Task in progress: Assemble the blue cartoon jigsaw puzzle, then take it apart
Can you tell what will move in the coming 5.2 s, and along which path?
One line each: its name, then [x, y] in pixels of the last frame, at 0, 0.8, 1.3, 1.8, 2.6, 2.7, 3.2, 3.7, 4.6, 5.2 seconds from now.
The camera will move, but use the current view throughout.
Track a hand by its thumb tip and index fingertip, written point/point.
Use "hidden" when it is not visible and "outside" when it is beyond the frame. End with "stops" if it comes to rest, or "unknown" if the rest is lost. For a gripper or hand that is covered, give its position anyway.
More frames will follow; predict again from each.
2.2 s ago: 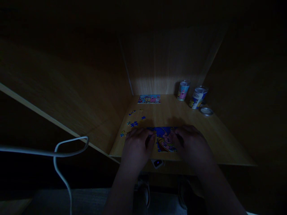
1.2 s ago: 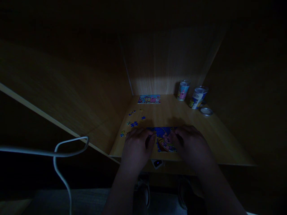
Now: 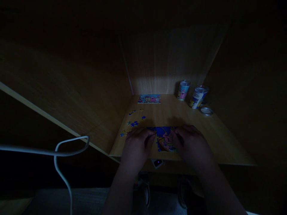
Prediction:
left hand: [153, 136]/[154, 138] [154, 139]/[156, 138] [154, 138]/[156, 136] [155, 140]/[156, 135] [152, 137]/[154, 129] [152, 137]/[154, 130] [155, 140]/[153, 134] stops

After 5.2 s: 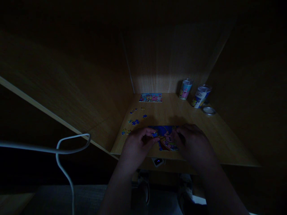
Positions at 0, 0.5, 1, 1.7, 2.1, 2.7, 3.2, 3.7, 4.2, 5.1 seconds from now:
left hand: [157, 138]/[156, 134] [157, 139]/[156, 134] [158, 138]/[154, 135] [158, 138]/[154, 136] [156, 137]/[156, 132] [154, 136]/[153, 131] [157, 139]/[152, 136] [156, 137]/[154, 135] [154, 135]/[153, 130] [152, 133]/[154, 132]

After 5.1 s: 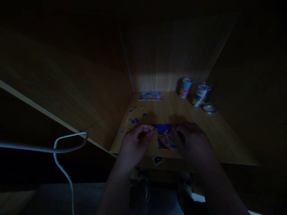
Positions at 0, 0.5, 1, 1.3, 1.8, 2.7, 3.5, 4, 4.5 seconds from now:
left hand: [152, 132]/[154, 130] [154, 136]/[155, 130] stops

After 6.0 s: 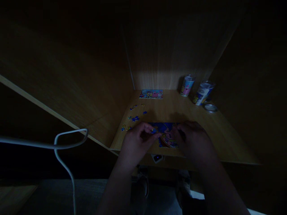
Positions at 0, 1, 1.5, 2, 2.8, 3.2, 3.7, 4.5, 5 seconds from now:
small blue and yellow jigsaw piece: [153, 131] [154, 132] [155, 132] [154, 132] [155, 132] [155, 132] [154, 132] [154, 131] [141, 122]
left hand: [159, 134]/[153, 132] [159, 134]/[153, 133] [159, 134]/[154, 133] [159, 134]/[154, 134] [159, 134]/[153, 134] [159, 134]/[154, 134] [159, 134]/[154, 133] [158, 134]/[152, 131] [143, 123]/[139, 125]

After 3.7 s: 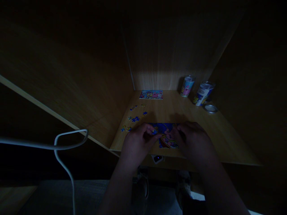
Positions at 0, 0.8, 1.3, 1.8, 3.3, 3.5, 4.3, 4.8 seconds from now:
small blue and yellow jigsaw piece: [154, 133] [154, 131] [142, 122] [142, 121] hidden hidden hidden hidden
left hand: [159, 135]/[154, 133] [158, 135]/[152, 131] [143, 123]/[139, 125] [143, 124]/[139, 120] [156, 132]/[160, 129] [155, 133]/[160, 132] [157, 136]/[161, 137] [158, 135]/[161, 139]

